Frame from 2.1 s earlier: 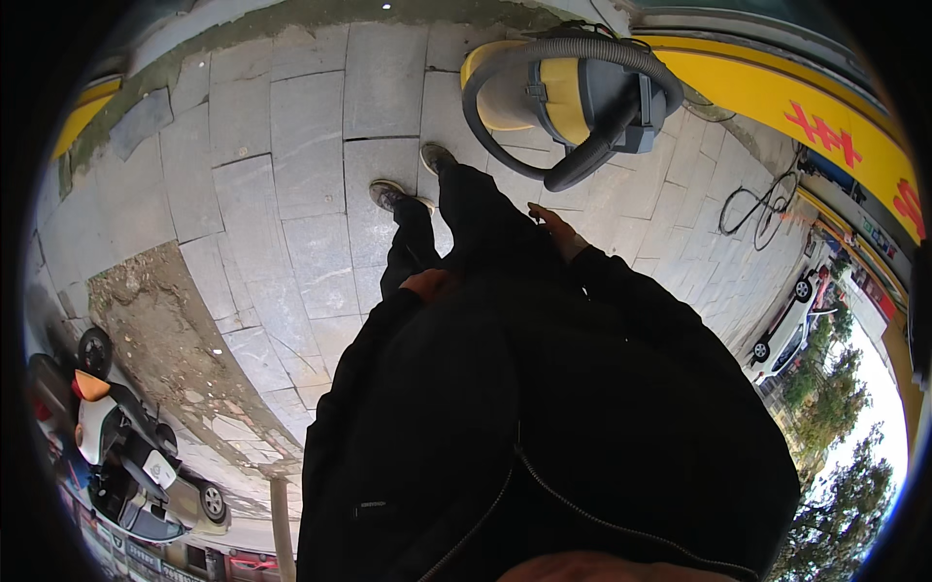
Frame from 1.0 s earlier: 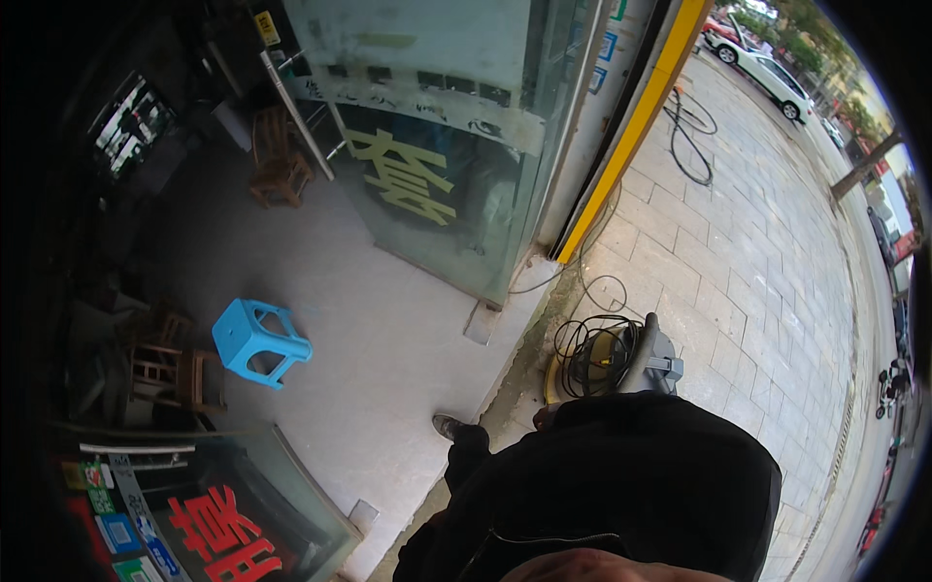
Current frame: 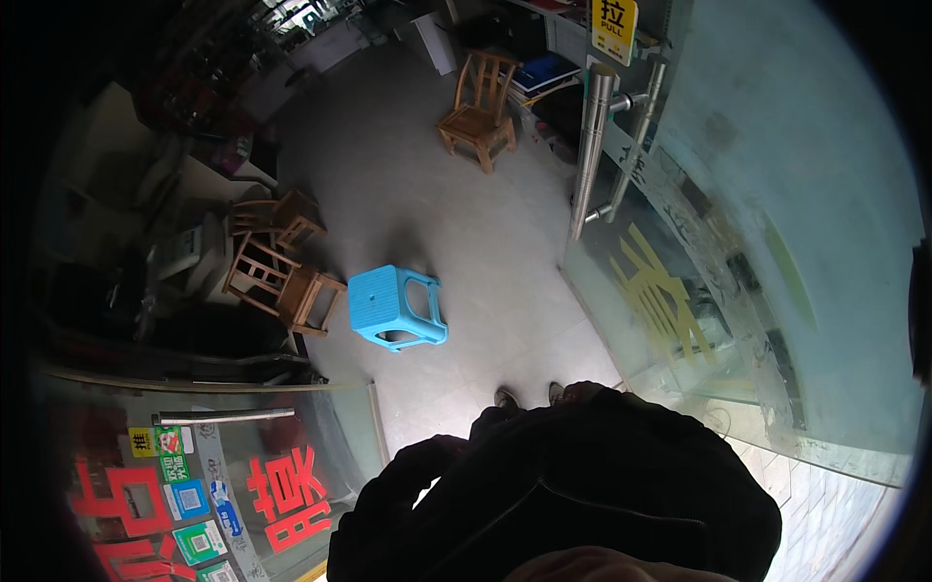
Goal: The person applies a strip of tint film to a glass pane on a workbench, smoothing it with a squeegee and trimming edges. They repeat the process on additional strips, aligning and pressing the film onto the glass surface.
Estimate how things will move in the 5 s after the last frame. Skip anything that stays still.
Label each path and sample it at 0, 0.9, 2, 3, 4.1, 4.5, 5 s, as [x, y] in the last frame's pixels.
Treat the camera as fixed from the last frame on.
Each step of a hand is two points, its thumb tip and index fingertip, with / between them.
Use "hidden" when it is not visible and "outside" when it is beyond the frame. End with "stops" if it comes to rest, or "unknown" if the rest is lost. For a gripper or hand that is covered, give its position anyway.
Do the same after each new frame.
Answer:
left hand: [473, 453]/[476, 446] [408, 330]/[413, 324] [394, 249]/[398, 245] [339, 183]/[345, 185] [291, 165]/[296, 169] [286, 133]/[289, 138] [300, 96]/[301, 104]
right hand: [565, 405]/[567, 401] [499, 301]/[498, 303] [457, 196]/[462, 198] [361, 148]/[364, 149] [317, 134]/[319, 135] [327, 108]/[328, 109] [324, 93]/[328, 95]

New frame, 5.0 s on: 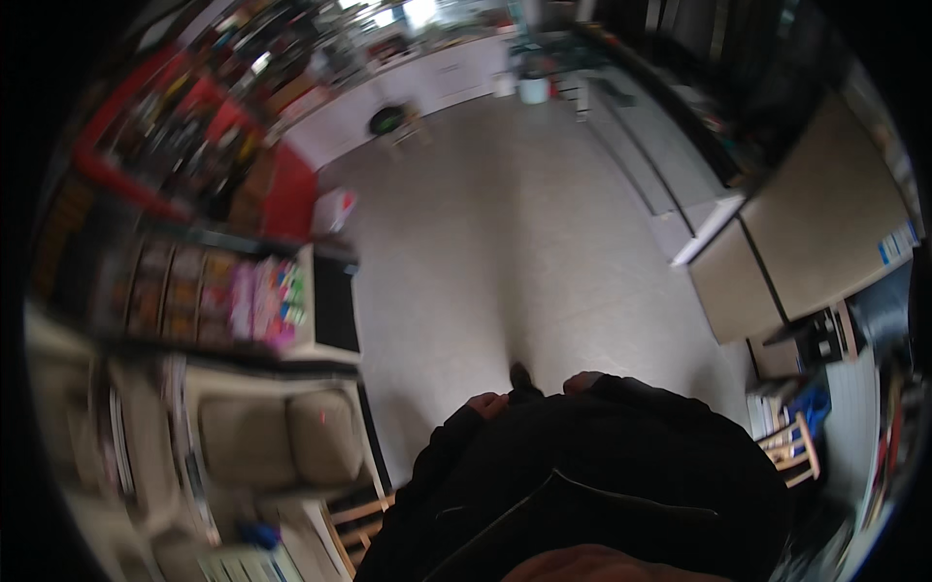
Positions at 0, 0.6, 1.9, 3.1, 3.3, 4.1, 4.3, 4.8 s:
left hand: [506, 397]/[504, 408] [529, 205]/[522, 218] [545, 70]/[540, 76] [593, 81]/[594, 90] [585, 79]/[588, 80] [580, 77]/[581, 77] [575, 85]/[577, 86] [601, 73]/[607, 73]
right hand: [568, 400]/[569, 396] [563, 261]/[563, 262] [616, 110]/[630, 100] [611, 89]/[607, 92] [614, 104]/[611, 106] [637, 137]/[640, 143] [619, 152]/[631, 149] [603, 143]/[619, 139]

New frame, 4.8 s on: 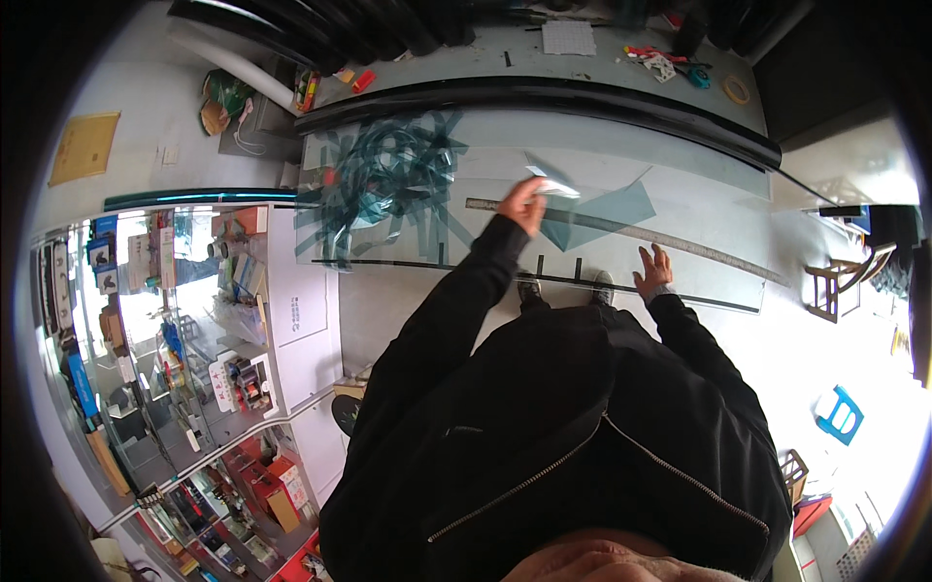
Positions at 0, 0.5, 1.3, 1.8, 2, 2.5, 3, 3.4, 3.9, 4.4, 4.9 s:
wide teal tint film strip: [582, 218] [620, 206] [632, 197] [635, 186] stops
tangled bunch of tint film scraps: [386, 175] [386, 175] [384, 170] [386, 175] [392, 174] [393, 174] [395, 167] [392, 169] [398, 167] [410, 166] [409, 161]
left hand: [540, 202]/[541, 185] [539, 215]/[542, 196] [451, 192]/[409, 177] [401, 206]/[377, 183] [376, 205]/[347, 187] [361, 201]/[336, 194] [391, 191]/[375, 179] [375, 193]/[353, 175] [408, 204]/[391, 186] [407, 193]/[387, 179] [420, 206]/[414, 182]
right hand: [637, 274]/[642, 245] [618, 223]/[617, 218] [671, 211]/[664, 215] [677, 179]/[687, 177] [647, 189]/[651, 180] [449, 181]/[483, 182] [406, 180]/[431, 178] [417, 187]/[448, 188] [403, 191]/[429, 194] [414, 195]/[439, 199] [411, 183]/[423, 186]

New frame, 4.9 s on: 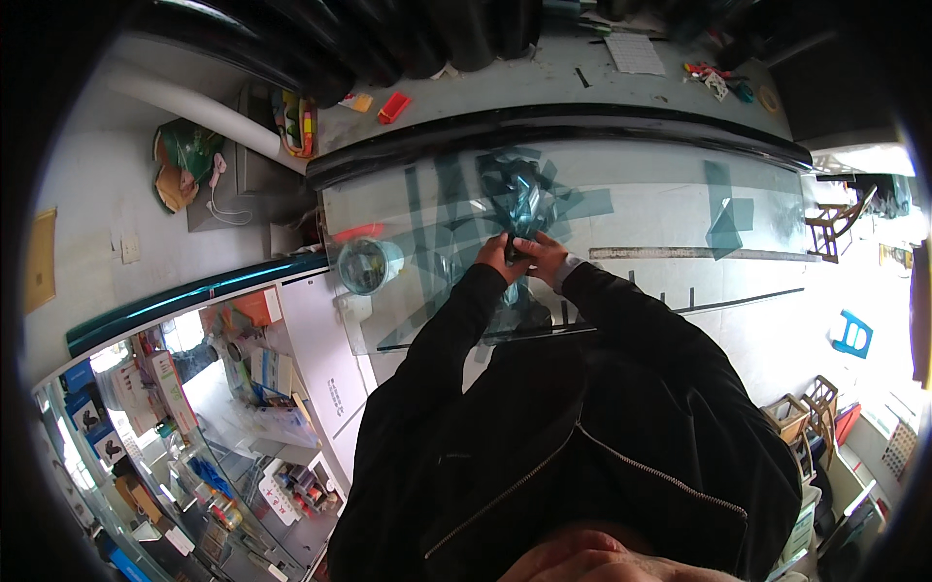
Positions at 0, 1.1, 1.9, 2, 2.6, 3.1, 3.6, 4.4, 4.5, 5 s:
tangled bunch of tint film scraps: [510, 211] [529, 209] [542, 211] [533, 213] [536, 215] [553, 221] [554, 225] [543, 213] stops
left hand: [528, 263]/[505, 232] [574, 274]/[546, 217] [580, 244]/[573, 213] [548, 239]/[532, 216] [567, 240]/[534, 208] [532, 225]/[501, 209] [496, 213]/[455, 203] [529, 231]/[503, 222] [538, 228]/[525, 230] [516, 220]/[518, 218]
right hand: [522, 240]/[520, 237] [575, 233]/[570, 224] [587, 268]/[577, 244] [598, 268]/[588, 249] [610, 252]/[602, 247] [596, 248]/[593, 245] [586, 246]/[586, 245] [556, 246]/[554, 242] [551, 245]/[548, 243] [544, 221]/[540, 218]

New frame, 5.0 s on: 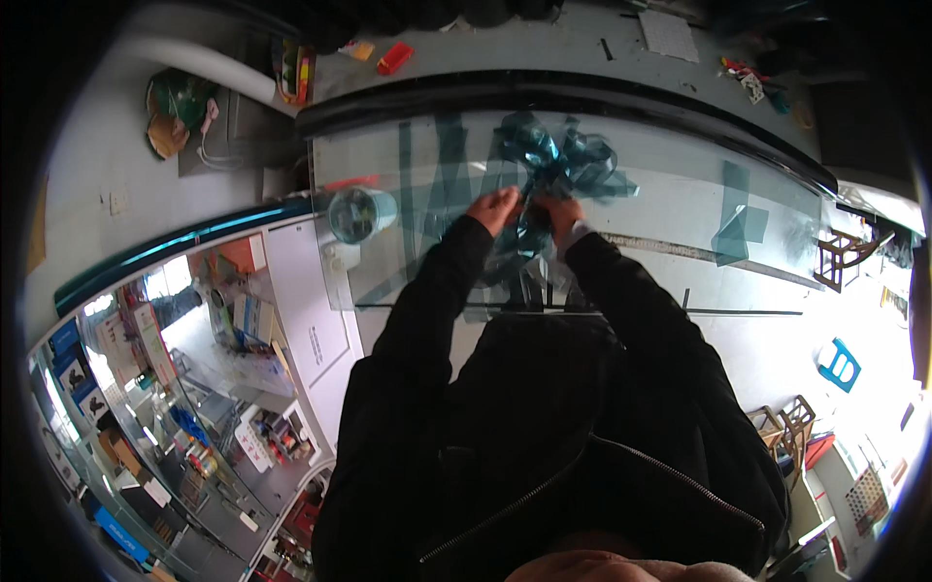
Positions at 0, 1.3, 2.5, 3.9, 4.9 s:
tangled bunch of tint film scraps: [546, 182] [544, 176] [522, 190] stops
narrow teal tint film strip: hidden hidden hidden [627, 245] [564, 212]
left hand: [510, 191]/[514, 188] [440, 274]/[440, 274] [483, 247]/[478, 249] [453, 178]/[467, 167] [472, 220]/[472, 226]
right hand: [541, 194]/[538, 191] [573, 206]/[575, 206] [563, 250]/[557, 258] [661, 288]/[656, 287] [725, 246]/[742, 224]

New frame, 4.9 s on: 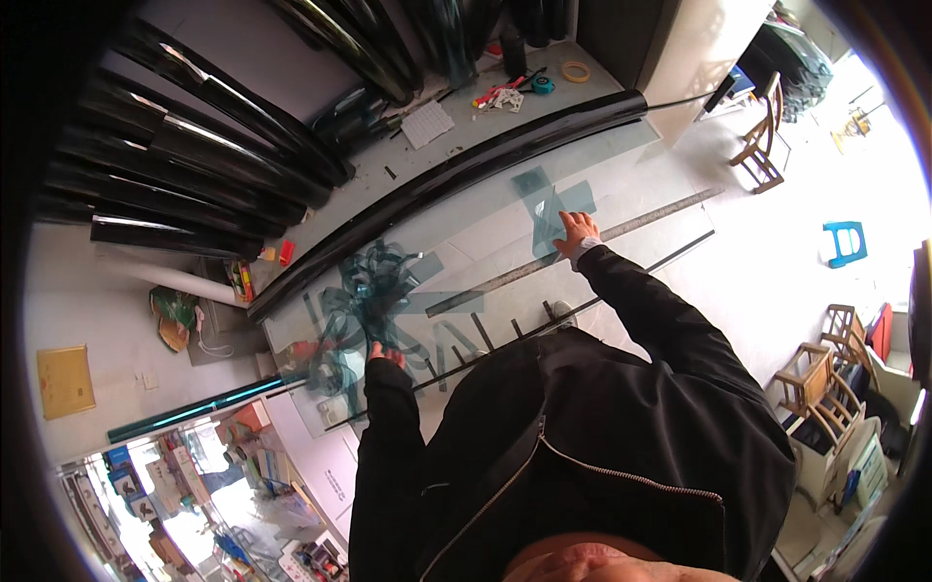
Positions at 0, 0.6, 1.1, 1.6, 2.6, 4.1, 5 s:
wide teal tint film strip: [550, 208] [549, 210] [525, 263] [510, 273] [487, 245] [551, 233] [551, 233]
narrow teal tint film strip: [441, 304] [439, 326] [453, 307] [451, 306] hidden [519, 303] [543, 227]
left hand: [371, 342]/[379, 346] [431, 328]/[439, 333] [477, 286]/[501, 291] [505, 285]/[508, 285] [440, 256]/[444, 256] [521, 314]/[516, 296] [463, 253]/[467, 232]
right hand: [557, 243]/[561, 214] [551, 232]/[555, 226] [511, 297]/[511, 292] [512, 314]/[506, 314] [572, 257]/[569, 254] [532, 313]/[516, 295] [627, 216]/[628, 212]

